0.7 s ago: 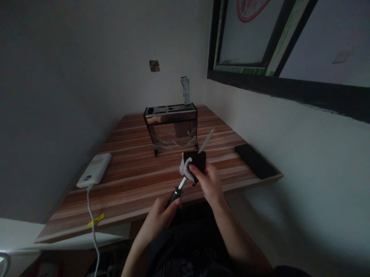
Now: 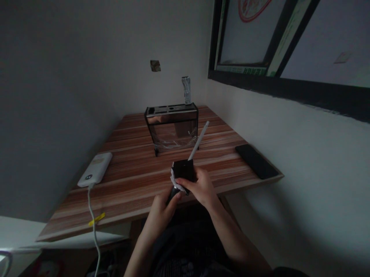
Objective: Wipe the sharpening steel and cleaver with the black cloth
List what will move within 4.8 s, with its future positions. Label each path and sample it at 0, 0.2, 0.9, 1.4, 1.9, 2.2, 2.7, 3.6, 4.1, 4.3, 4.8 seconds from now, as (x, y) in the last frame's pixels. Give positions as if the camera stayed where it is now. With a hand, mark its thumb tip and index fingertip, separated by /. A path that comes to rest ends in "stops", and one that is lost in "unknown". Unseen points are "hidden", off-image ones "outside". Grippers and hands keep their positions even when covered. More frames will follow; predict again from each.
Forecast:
sharpening steel with black handle: (190, 158) (191, 158) (190, 182) (190, 181) (189, 157) (190, 158) (185, 180) (193, 182) (188, 159) stops
black cloth with white lining: (183, 174) (184, 173) (215, 155) (211, 155) (181, 173) (182, 174) (196, 166) (220, 153) (182, 175) stops
left hand: (181, 193)/(181, 199) (180, 193)/(181, 198) (175, 207)/(173, 216) (176, 206)/(174, 216) (178, 193)/(178, 200) (179, 194)/(180, 200) (179, 201)/(178, 209) (179, 209)/(178, 217) (181, 194)/(181, 203) (180, 195)/(180, 204) (180, 196)/(182, 199)
right hand: (175, 179)/(176, 171) (177, 177)/(176, 169) (212, 152)/(210, 152) (207, 154)/(205, 155) (174, 179)/(175, 171) (174, 181)/(175, 172) (190, 168)/(190, 166) (218, 152)/(215, 151) (175, 183)/(175, 175) stops

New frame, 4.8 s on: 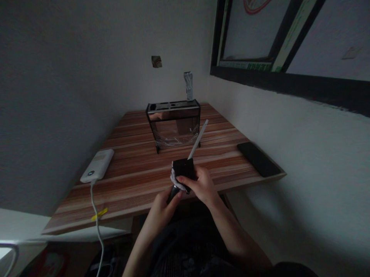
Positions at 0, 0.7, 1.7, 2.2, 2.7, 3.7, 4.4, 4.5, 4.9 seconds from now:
sharpening steel with black handle: (190, 157) (191, 178) (187, 174) (195, 155) (192, 176) (186, 178) (186, 178) (189, 175) (196, 182)
black cloth with white lining: (183, 172) (209, 157) (198, 161) (188, 170) (209, 158) (196, 164) (195, 166) (200, 164) (226, 155)
left hand: (181, 192)/(183, 196) (182, 201)/(176, 210) (184, 189)/(184, 192) (185, 188)/(186, 190) (182, 197)/(179, 205) (182, 194)/(180, 200) (183, 194)/(180, 202) (183, 196)/(179, 204) (180, 205)/(179, 209)
right hand: (176, 178)/(176, 170) (205, 157)/(204, 156) (192, 163)/(191, 162) (181, 174)/(182, 167) (206, 158)/(205, 157) (193, 165)/(192, 163) (190, 168)/(189, 165) (195, 164)/(195, 163) (225, 153)/(223, 152)

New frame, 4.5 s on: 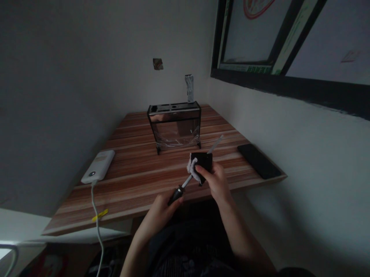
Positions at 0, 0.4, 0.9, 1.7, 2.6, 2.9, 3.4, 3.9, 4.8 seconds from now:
sharpening steel with black handle: (190, 177) (196, 184) (195, 180) (195, 159) (192, 184) (191, 179) (190, 160) (190, 179) (192, 178)
black cloth with white lining: (200, 165) (226, 157) (219, 156) (188, 174) (223, 155) (211, 158) (182, 176) (202, 165) (207, 161)
left hand: (183, 198)/(179, 206) (180, 206)/(179, 211) (182, 201)/(181, 206) (184, 194)/(185, 197) (175, 208)/(175, 212) (178, 202)/(177, 207) (181, 194)/(181, 198) (180, 201)/(177, 209) (181, 200)/(179, 207)
right hand: (195, 166)/(195, 164) (225, 155)/(224, 154) (216, 156)/(213, 156) (182, 177)/(182, 171) (223, 154)/(220, 152) (208, 157)/(205, 158) (175, 181)/(176, 173) (198, 165)/(197, 165) (203, 162)/(201, 161)

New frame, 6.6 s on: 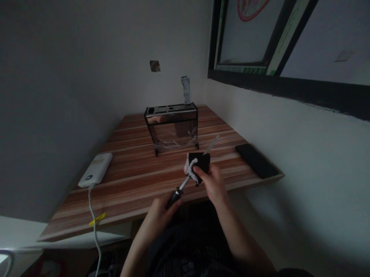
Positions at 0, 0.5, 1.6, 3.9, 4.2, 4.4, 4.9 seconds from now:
sharpening steel with black handle: (187, 178) (193, 161) (193, 187) hidden hidden (139, 130) (111, 94)
black cloth with white lining: (198, 165) (185, 175) (223, 158) (204, 160) (220, 164) (224, 165) (224, 163)
left hand: (181, 199)/(181, 203) (182, 193)/(184, 194) (178, 212)/(178, 216) unknown
right hand: (193, 168)/(192, 166) (179, 179)/(179, 172) (222, 156)/(220, 154) (209, 156)/(208, 157) (224, 160)/(221, 159) (228, 160)/(225, 160) (228, 152)/(223, 153)

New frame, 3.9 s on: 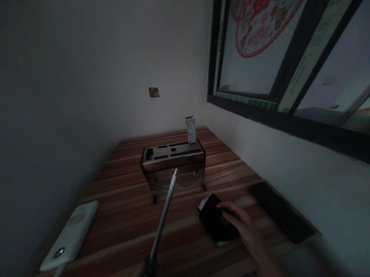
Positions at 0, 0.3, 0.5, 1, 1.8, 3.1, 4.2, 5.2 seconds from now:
sharpening steel with black handle: hidden hidden (134, 184) (98, 145) (128, 118) (170, 128) (173, 148) (173, 149)
black cloth with white lining: (218, 219) (238, 223) (242, 222) (242, 220) (244, 224) (244, 224) (244, 224) (247, 228)
right hand: (223, 211)/(219, 207) (241, 214)/(236, 208) (245, 212)/(240, 208) (244, 199)/(237, 197) (200, 171)/(201, 148) (194, 169)/(196, 149) (195, 169)/(196, 149) (230, 212)/(222, 192)

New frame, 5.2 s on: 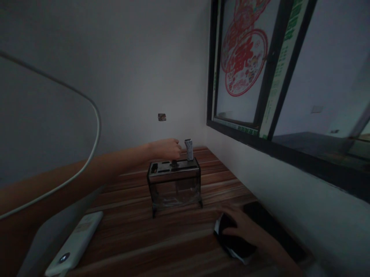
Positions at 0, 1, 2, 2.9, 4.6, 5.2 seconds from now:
black cloth with white lining: (234, 238) (194, 241) (181, 242) (181, 244) hidden (179, 252)
cleaver with wrapped handle: (190, 159) (190, 159) (190, 159) (190, 162) (218, 112) (223, 252)
left hand: (175, 156)/(172, 159) (185, 215)/(188, 206) (182, 222)/(180, 207) (183, 221)/(184, 221) unknown
right hand: (225, 229)/(218, 209) (197, 224)/(188, 219) (189, 192)/(184, 193) (187, 156)/(190, 158) (224, 131)/(233, 139) outside

